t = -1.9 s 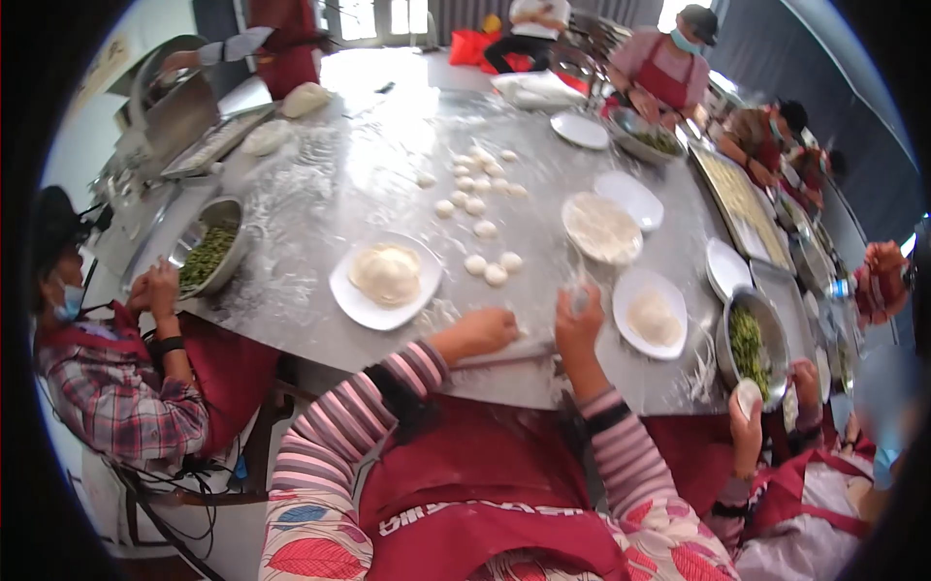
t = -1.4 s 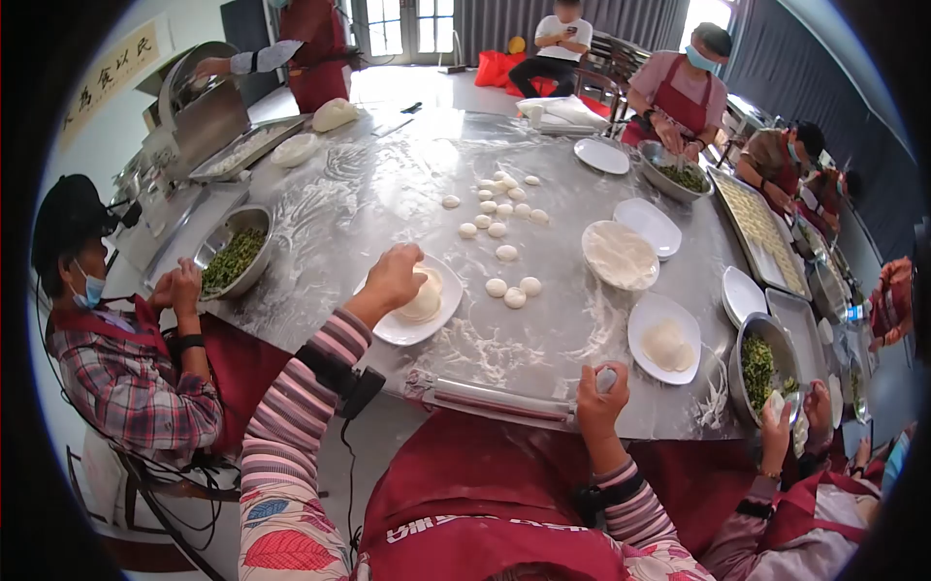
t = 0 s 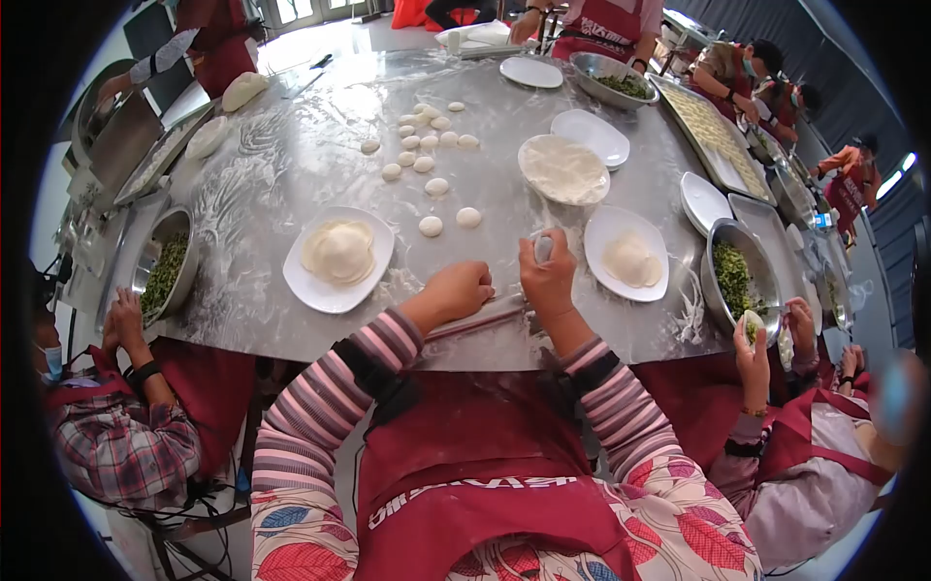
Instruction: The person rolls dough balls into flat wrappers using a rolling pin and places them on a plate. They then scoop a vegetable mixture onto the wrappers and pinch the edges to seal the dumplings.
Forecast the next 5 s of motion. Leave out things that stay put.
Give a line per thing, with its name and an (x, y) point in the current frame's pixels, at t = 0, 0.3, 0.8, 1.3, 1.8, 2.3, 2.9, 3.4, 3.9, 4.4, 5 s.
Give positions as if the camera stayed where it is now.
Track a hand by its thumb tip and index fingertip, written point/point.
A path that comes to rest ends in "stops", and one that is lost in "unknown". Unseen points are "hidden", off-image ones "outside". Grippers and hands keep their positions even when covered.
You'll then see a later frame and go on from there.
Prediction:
steel rolling pin with handle: (474, 321) (468, 343) (469, 332) (473, 320) (476, 315) (475, 312) (468, 337) (452, 352) (471, 348) (470, 321) (464, 342)
round dough piece: (486, 307) (488, 315) (486, 307) (492, 296) (495, 290) (486, 288) (492, 307) (342, 254) hidden hidden hidden
round dough piece: (468, 218) (468, 218) (468, 218) (468, 218) (468, 218) (468, 218) (468, 218) (468, 218) hidden hidden (486, 315)
left hand: (486, 292)/(481, 288) (474, 309)/(470, 306) (470, 296)/(470, 296) (481, 296)/(479, 294) (484, 290)/(480, 287) (481, 287)/(482, 283) (482, 305)/(479, 294) (341, 227)/(331, 218) (479, 237)/(475, 229) (489, 294)/(485, 290) (471, 303)/(472, 298)
right hand: (526, 243)/(543, 239) (538, 286)/(556, 281) (536, 267)/(551, 260) (532, 246)/(547, 241) (524, 241)/(541, 234) (525, 240)/(542, 235) (539, 272)/(556, 267) (543, 295)/(558, 291) (542, 298)/(561, 294) (529, 252)/(546, 246) (539, 283)/(556, 276)

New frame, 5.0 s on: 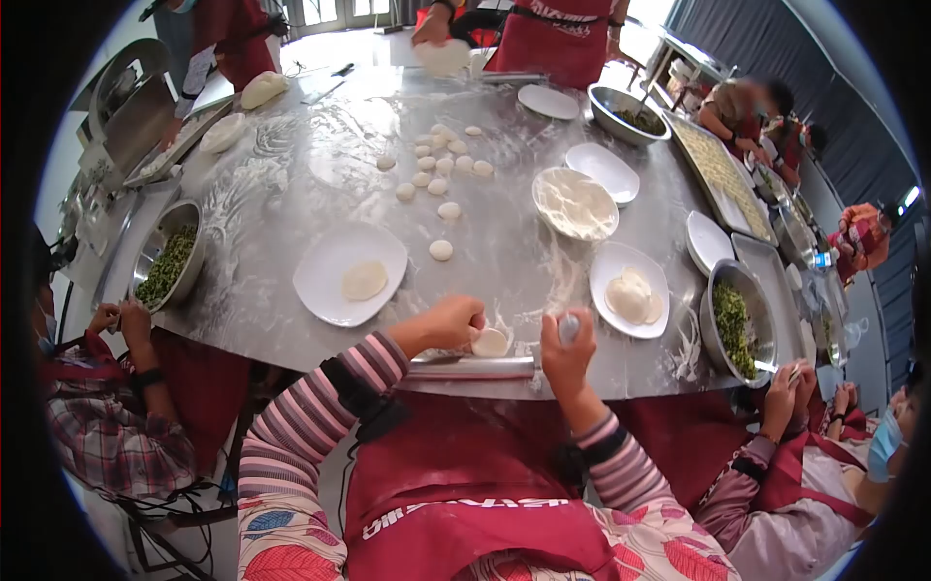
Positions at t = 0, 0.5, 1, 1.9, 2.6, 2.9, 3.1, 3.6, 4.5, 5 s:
steel rolling pin with handle: (468, 369) (475, 358) (476, 347) (479, 346) (477, 362) (455, 380) (458, 381) (469, 366) (477, 351) (478, 344)
round dough piece: (490, 343) (495, 336) (498, 322) (500, 323) (500, 335) (400, 278) (348, 246) (348, 246) hidden hidden
round dough piece: (441, 250) (441, 250) (441, 250) (441, 250) (441, 250) (441, 250) (441, 250) (482, 338) hidden hidden
left hand: (477, 331)/(478, 325) (486, 330)/(482, 326) (489, 320)/(486, 317) (486, 321)/(487, 317) (492, 333)/(486, 328) (389, 266)/(387, 259) (410, 237)/(407, 229) (486, 323)/(480, 314) (486, 326)/(486, 318) (489, 318)/(487, 313)
right hand: (546, 316)/(563, 311) (543, 296)/(562, 290) (539, 278)/(553, 274) (538, 279)/(553, 274) (546, 307)/(562, 302) (551, 339)/(566, 338) (550, 334)/(566, 333) (550, 309)/(566, 308) (538, 280)/(554, 274) (537, 272)/(551, 268)

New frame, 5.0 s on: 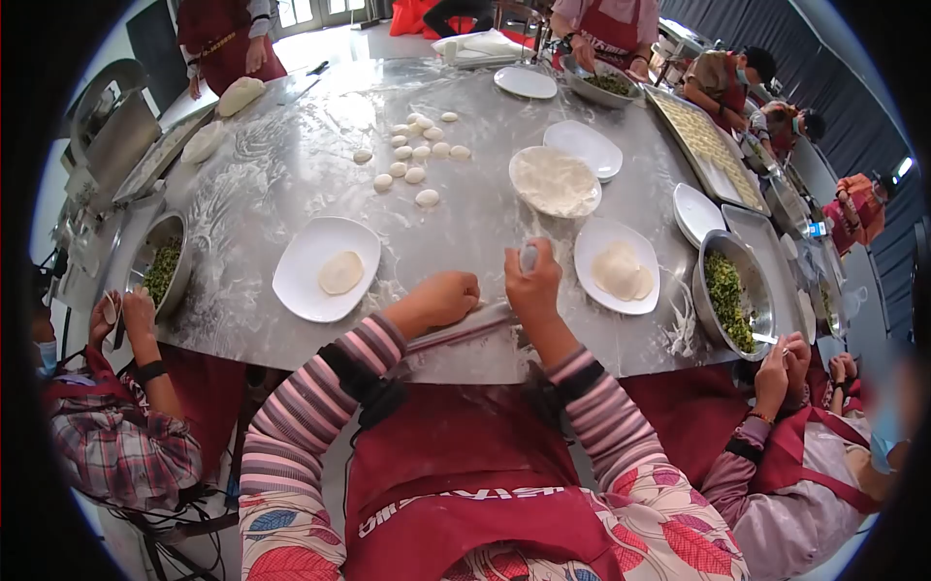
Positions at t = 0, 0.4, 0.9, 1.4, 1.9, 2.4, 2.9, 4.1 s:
steel rolling pin with handle: (460, 330) (457, 338) (463, 329) (463, 334) (461, 336) (454, 336) (444, 365) (443, 362)
round dough piece: hidden (481, 310) (485, 305) (487, 310) (483, 310) (411, 290) (340, 269) (340, 265)
left hand: (471, 303)/(469, 298) (465, 310)/(465, 308) (473, 303)/(470, 297) (475, 303)/(472, 301) (472, 305)/(469, 300) (465, 310)/(462, 300) (338, 254)/(329, 237) (417, 143)/(406, 128)
right hand: (515, 252)/(529, 247) (519, 263)/(535, 259) (515, 255)/(531, 251) (516, 259)/(533, 255) (519, 260)/(534, 257) (519, 262)/(534, 255) (535, 318)/(550, 318) (524, 314)/(528, 292)

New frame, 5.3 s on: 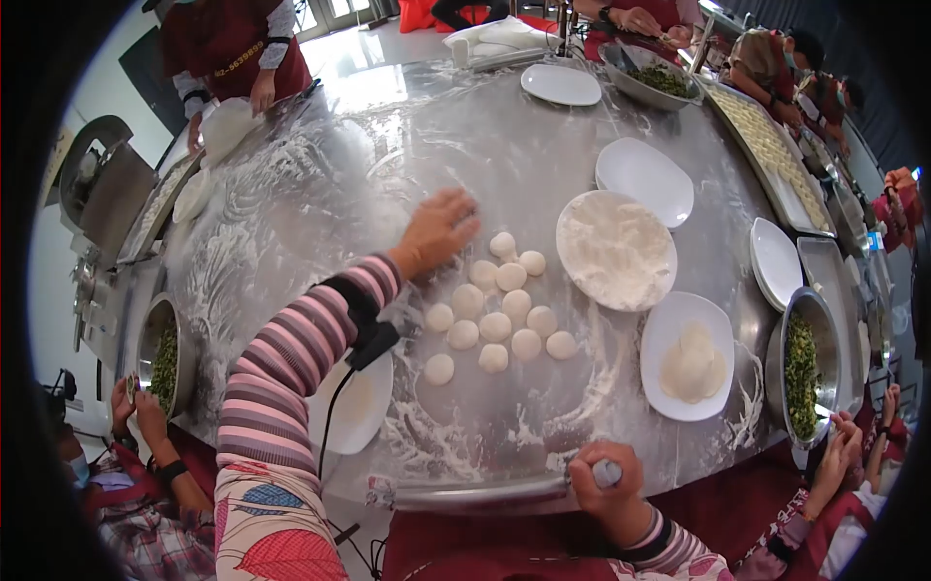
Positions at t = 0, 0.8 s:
round dough piece: (439, 369) (429, 427)
left hand: (474, 226)/(474, 202) (441, 423)/(436, 397)
right hand: (570, 463)/(591, 456) (642, 488)/(660, 474)

